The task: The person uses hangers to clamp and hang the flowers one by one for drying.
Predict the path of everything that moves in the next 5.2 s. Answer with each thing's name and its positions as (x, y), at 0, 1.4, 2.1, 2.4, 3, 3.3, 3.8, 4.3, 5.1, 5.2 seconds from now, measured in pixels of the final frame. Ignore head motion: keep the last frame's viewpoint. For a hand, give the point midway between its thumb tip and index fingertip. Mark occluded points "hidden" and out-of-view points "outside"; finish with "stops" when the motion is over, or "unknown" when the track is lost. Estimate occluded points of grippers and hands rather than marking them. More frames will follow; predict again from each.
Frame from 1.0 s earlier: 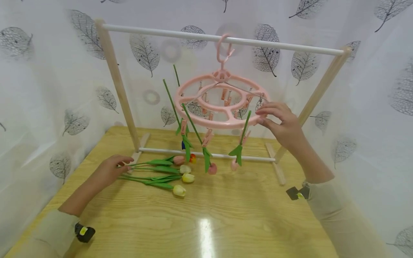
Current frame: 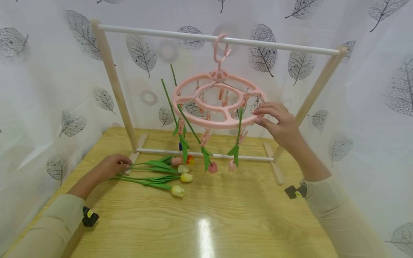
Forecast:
pale pink tulip: (150, 164) (146, 171) (177, 179) (190, 178) (213, 169) (213, 167) (213, 166) (221, 167) (212, 172) (212, 172)
left hand: (130, 165) (115, 176) (157, 182) (171, 179) (196, 169) (200, 166) (202, 161) (209, 170) (214, 170) (213, 170)
right hand: (255, 117) (256, 117) (261, 113) (262, 130) (214, 170) (213, 170) (213, 168) (217, 166) (214, 170) (214, 170)

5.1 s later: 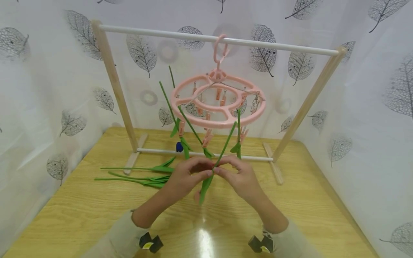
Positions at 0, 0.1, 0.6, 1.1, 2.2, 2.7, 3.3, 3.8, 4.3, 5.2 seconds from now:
pale pink tulip: (212, 172) (212, 172) (214, 174) (214, 173) (211, 170) (212, 171) (211, 172) (210, 168) (206, 162) (198, 155)
left hand: (213, 170) (213, 170) (216, 172) (216, 171) (213, 168) (214, 169) (214, 169) (211, 167) (207, 162) (199, 153)
right hand: (214, 170) (214, 169) (219, 165) (219, 165) (262, 124) (264, 96) (259, 105) (257, 119) (242, 127) (204, 128)

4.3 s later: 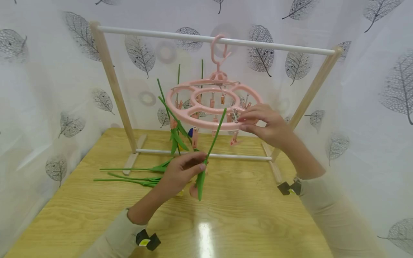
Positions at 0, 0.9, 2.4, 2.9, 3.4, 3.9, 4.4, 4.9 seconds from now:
pale pink tulip: (205, 162) (196, 155) (198, 155) (197, 155) (198, 156) (201, 154) (206, 153) (207, 153)
left hand: (206, 162) (198, 153) (200, 155) (200, 155) (201, 156) (203, 153) (208, 154) (209, 155)
right hand: (240, 126) (203, 128) (227, 142) (224, 142) (222, 143) stops

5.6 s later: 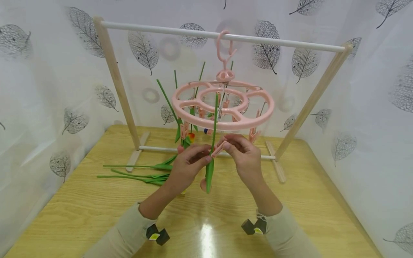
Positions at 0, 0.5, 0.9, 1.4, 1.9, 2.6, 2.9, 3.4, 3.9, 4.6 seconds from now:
white tulip: (154, 167) (154, 167) (154, 167) (154, 167) (154, 167) (154, 167) (154, 167) (153, 167) (152, 166) (142, 165)
left hand: (212, 153) (211, 154) (211, 152) (210, 151) (200, 156) (149, 163) (137, 165) (135, 165) (135, 166) (119, 168)
right hand: (223, 141) (222, 142) (222, 141) (233, 140) (266, 120) (256, 124) (256, 124) stops

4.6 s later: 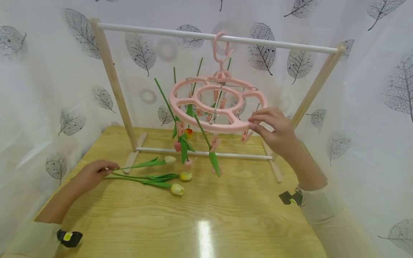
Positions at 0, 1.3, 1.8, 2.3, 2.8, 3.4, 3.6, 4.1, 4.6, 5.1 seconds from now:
white tulip: (139, 166) (190, 182) (202, 176) (214, 173) stops
left hand: (116, 170) (166, 183) (182, 177) (193, 171) (197, 168) (208, 185) (208, 181) (212, 175) (213, 175) (214, 178)
right hand: (249, 124) (255, 124) (222, 172) (211, 177) (213, 176) (216, 177) (217, 176) (213, 177) (215, 171) (216, 168)

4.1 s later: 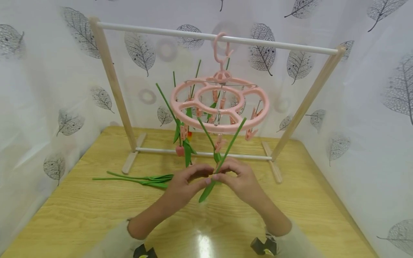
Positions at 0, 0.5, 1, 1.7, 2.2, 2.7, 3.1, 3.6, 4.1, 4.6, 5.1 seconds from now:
white tulip: (214, 179) (214, 176) (215, 176) (215, 177) (213, 177) (213, 175) (213, 175) (211, 173) (210, 167) (211, 160) (215, 158)
left hand: (213, 176) (213, 177) (215, 179) (215, 178) (213, 177) (212, 176) (212, 176) (211, 174) (209, 169) (212, 160) (217, 157)
right hand: (213, 178) (215, 172) (217, 169) (217, 169) (239, 149) (254, 130) (254, 133) (250, 137) (241, 143) (236, 148) (234, 149)

